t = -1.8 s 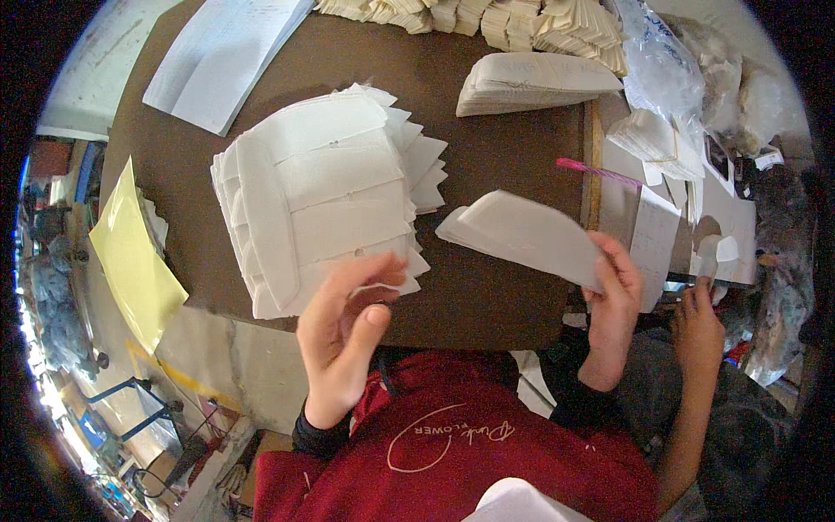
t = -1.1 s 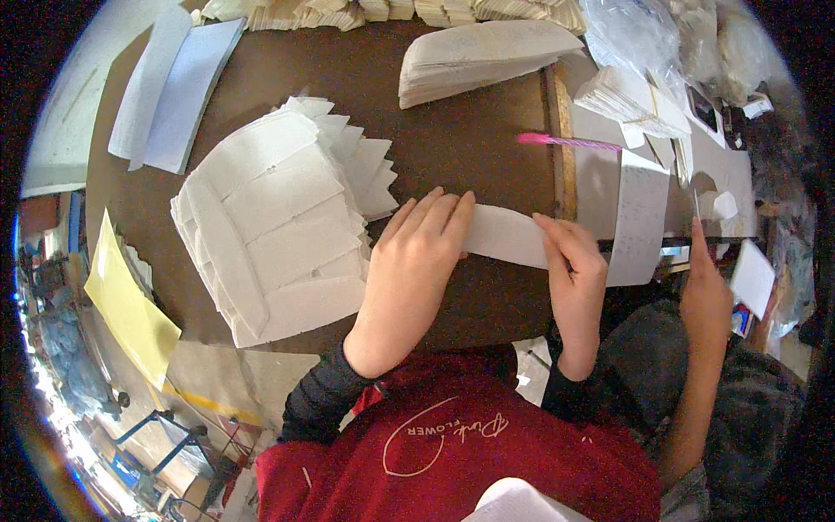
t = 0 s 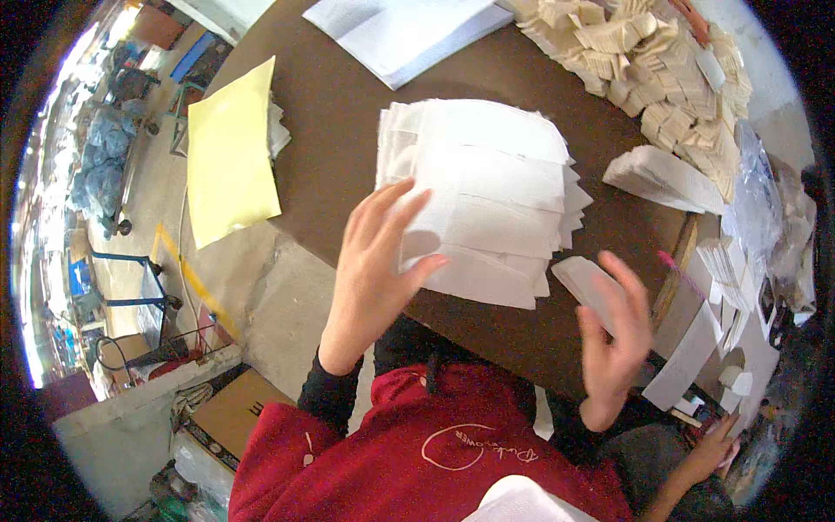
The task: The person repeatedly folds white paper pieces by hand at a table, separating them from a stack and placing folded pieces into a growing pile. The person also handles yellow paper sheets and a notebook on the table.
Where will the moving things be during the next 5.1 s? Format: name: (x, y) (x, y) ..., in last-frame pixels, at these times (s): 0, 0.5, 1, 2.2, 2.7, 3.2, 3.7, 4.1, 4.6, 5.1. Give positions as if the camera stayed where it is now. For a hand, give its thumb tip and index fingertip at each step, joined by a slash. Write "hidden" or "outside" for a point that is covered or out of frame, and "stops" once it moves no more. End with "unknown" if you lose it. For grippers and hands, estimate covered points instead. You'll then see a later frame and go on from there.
bundle of long white pieces: (437, 185) (437, 185) (434, 188) (287, 130) (304, 313) (337, 249) (326, 257) (350, 307) (413, 320) (424, 219)
curved white piece: hidden hidden hidden (442, 272) (442, 272) (428, 270) (423, 263) (613, 287) (451, 311) (434, 221)
left hand: (441, 265)/(435, 205) (427, 274)/(419, 209) (408, 272)/(426, 243) (235, 210)/(184, 164) (294, 310)/(331, 271) (371, 251)/(366, 233) (374, 259)/(371, 239) (443, 343)/(413, 258) (458, 383)/(486, 246) (326, 208)/(417, 133)
right hand: (581, 308)/(595, 272) (464, 234)/(471, 181) (452, 265)/(456, 208) (463, 291)/(472, 231) (418, 322)/(432, 303) (408, 283)/(405, 241) (425, 259)/(431, 234) (654, 286)/(637, 250) (492, 358)/(508, 281) (506, 295)/(527, 238)

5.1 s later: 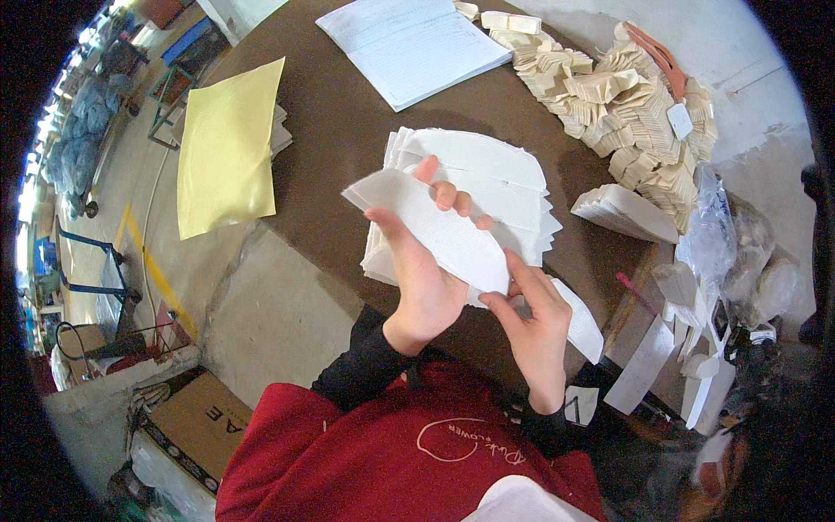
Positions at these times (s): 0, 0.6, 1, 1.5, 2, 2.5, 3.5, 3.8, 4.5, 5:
bundle of long white pieces: (431, 232) (373, 226) (304, 228) (352, 222) (395, 228) (398, 234) (313, 245) (325, 248) (426, 266) (361, 252)
curved white piece: (437, 235) (370, 226) (300, 226) hidden hidden hidden hidden hidden hidden hidden
curved white piece: (453, 239) (453, 239) (453, 239) (444, 239) (677, 304) (424, 247) (315, 245) (327, 248) hidden hidden
curved white piece: (466, 196) (466, 196) (466, 196) (466, 196) (466, 196) (465, 193) (464, 188) (527, 190) (436, 267) (357, 250)
curved white piece: (480, 154) (480, 154) (480, 154) (480, 154) (480, 154) (480, 154) (480, 154) (480, 154) (480, 154) (517, 153)
left hand: (350, 213)/(429, 158) (286, 234)/(364, 157) (300, 188)/(324, 190) (381, 227)/(394, 216) (415, 240)/(408, 208) (342, 217)/(431, 180) (293, 197)/(316, 197) (309, 200)/(335, 198) (400, 227)/(458, 209) (346, 205)/(382, 205)
right hand: (486, 303)/(507, 256) (444, 289)/(459, 234) (427, 259)/(423, 201) (421, 250)/(439, 221) (757, 332)/(736, 264) (422, 203)/(410, 146) (430, 192)/(433, 169) (561, 171)/(542, 157) (460, 245)/(439, 189) (432, 154)/(440, 116)

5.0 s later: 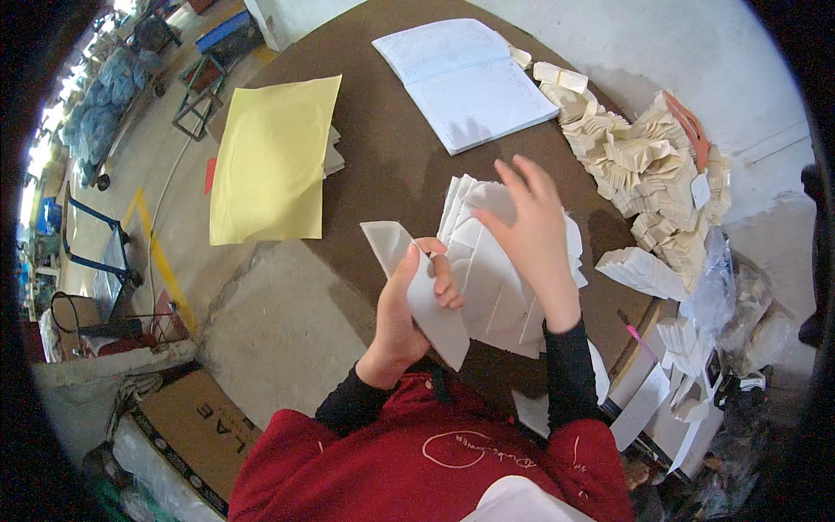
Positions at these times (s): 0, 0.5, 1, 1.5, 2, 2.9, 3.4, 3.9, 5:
bundle of long white pieces: (420, 292) (412, 298) (442, 302) (523, 334) (522, 345) (530, 350) (534, 357) (535, 356) (481, 296)
curved white piece: (420, 292) (411, 297) (440, 301) hidden hidden hidden hidden hidden hidden
curved white piece: (563, 215) (592, 218) (703, 331) (689, 355) (660, 335) (656, 344) (662, 338) (653, 347) (572, 356)
curved white piece: hidden hidden (582, 320) (559, 357) (549, 349) (555, 356) (540, 360) (536, 358) (483, 296)
left hand: (411, 246)/(444, 250) (408, 254)/(430, 253) (452, 270)/(476, 263) (530, 287)/(566, 319) (538, 318)/(568, 340) (538, 325)/(559, 338) (544, 334)/(570, 355) (549, 337)/(565, 360) (443, 247)/(516, 263)
right hand: (490, 206)/(501, 172) (633, 203)/(609, 179) (762, 370)/(763, 306) (744, 433)/(771, 307) (712, 416)/(731, 270) (711, 410)/(729, 287) (729, 386)/(735, 283) (716, 404)/(731, 297) (608, 329)/(608, 295)

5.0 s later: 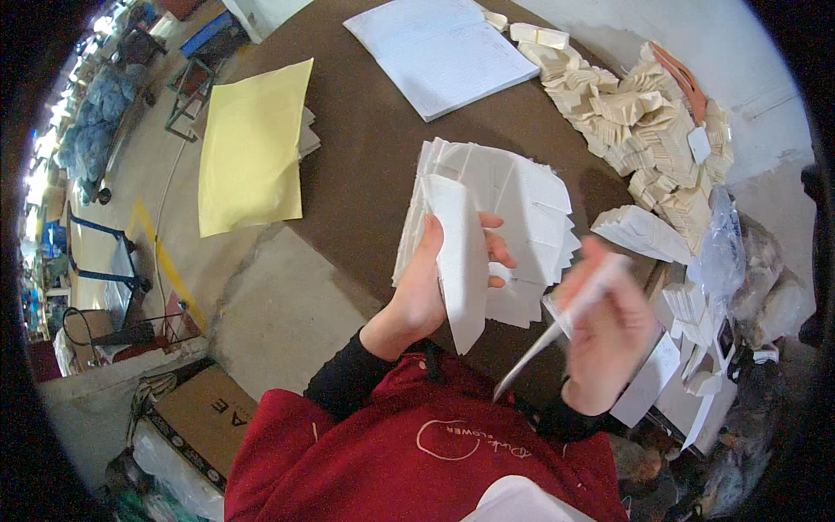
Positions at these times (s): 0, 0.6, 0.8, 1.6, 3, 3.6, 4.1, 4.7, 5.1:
bundle of long white pieces: (457, 261) (431, 281) (450, 285) (451, 292) (411, 279) (418, 278) (425, 272) (443, 285) (448, 307)
curved white piece: (564, 324) (455, 288) (452, 285) (456, 292) (411, 279) (418, 278) (428, 272) hidden hidden
curved white piece: hidden (510, 215) (510, 215) (510, 215) hidden (516, 244) (498, 327) (453, 319) (453, 314)
left hand: (410, 211)/(495, 225) (404, 238)/(463, 228) (432, 247)/(467, 236) (415, 242)/(467, 239) (398, 227)/(436, 240) (412, 228)/(446, 219) (410, 217)/(450, 210) (440, 252)/(492, 266) (459, 257)/(485, 266)
right hand: (600, 292)/(597, 254) (482, 261)/(477, 226) (478, 260)/(473, 226) (486, 270)/(483, 237) (505, 174)/(531, 177) (531, 212)/(538, 202) (495, 371)/(498, 371) (478, 289)/(475, 249) (477, 271)/(474, 238)

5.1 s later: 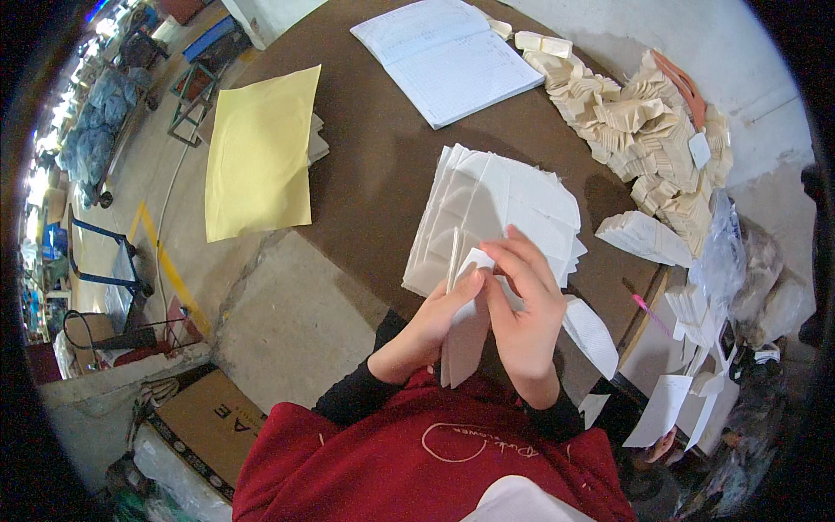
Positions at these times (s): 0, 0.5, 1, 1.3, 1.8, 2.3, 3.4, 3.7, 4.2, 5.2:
bundle of long white pieces: (462, 311) (429, 291) (417, 286) (416, 288) (416, 288) (417, 288) (418, 296) (417, 292) (413, 292) (409, 292)
curved white piece: (467, 317) (431, 293) (420, 288) (420, 289) (420, 290) (422, 290) (424, 296) (423, 291) (417, 293) hidden
curved white piece: hidden hidden hidden hidden hidden hidden hidden (476, 236) (477, 246) (510, 382)
left hand: (472, 261)/(495, 270) (414, 236)/(468, 258) (400, 230)/(451, 242) (397, 230)/(445, 245) (396, 231)/(441, 247) (394, 229)/(439, 249) (398, 237)/(439, 262) (395, 236)/(435, 256) (395, 244)/(445, 241) (435, 271)/(463, 268)
right hand: (490, 275)/(488, 243) (493, 193)/(513, 162) (475, 173)/(509, 176) (485, 166)/(511, 170) (471, 177)/(500, 169) (478, 178)/(508, 170) (477, 183)/(497, 180) (458, 197)/(467, 192) (498, 227)/(503, 213) (533, 417)/(533, 413)

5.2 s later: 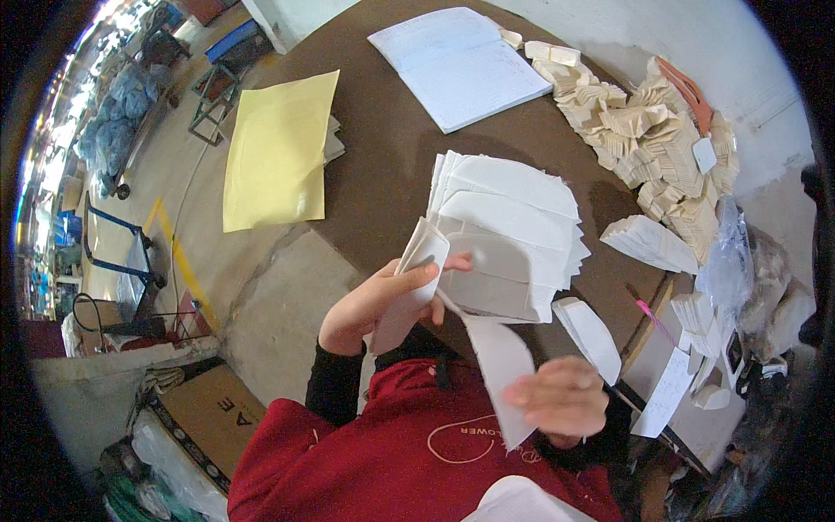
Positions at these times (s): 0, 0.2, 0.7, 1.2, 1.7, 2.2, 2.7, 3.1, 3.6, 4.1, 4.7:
bundle of long white pieces: (410, 284) (402, 291) (423, 284) (488, 304) (489, 317) (491, 314) (482, 298) (471, 300) (483, 311) (483, 308) (429, 270)
curved white piece: (502, 376) (536, 329) (680, 359) (601, 331) (572, 305) (573, 295) (569, 288) (606, 288) (575, 293) (582, 310) (555, 346)
curved white piece: hidden hidden (660, 343) (511, 352) (496, 328) (495, 317) (484, 306) (527, 301) (486, 317) (489, 330) (432, 273)
left hand: (434, 263)/(464, 264) (419, 269)/(452, 267) (432, 258)/(463, 251) (453, 251)/(540, 268) (455, 263)/(533, 282) (466, 269)/(535, 278) (448, 250)/(509, 261) (441, 249)/(498, 251) (439, 259)/(520, 273) (473, 260)/(512, 281) (377, 222)/(462, 227)
right hand: (524, 413)/(524, 410) (580, 364)/(594, 357) (728, 387)/(737, 381) (653, 330)/(669, 317) (620, 300)/(633, 294) (620, 299)/(635, 292) (592, 316)/(594, 268) (536, 314)/(565, 286) (508, 318)/(534, 288) (553, 315)/(568, 292) (562, 347)/(576, 302)

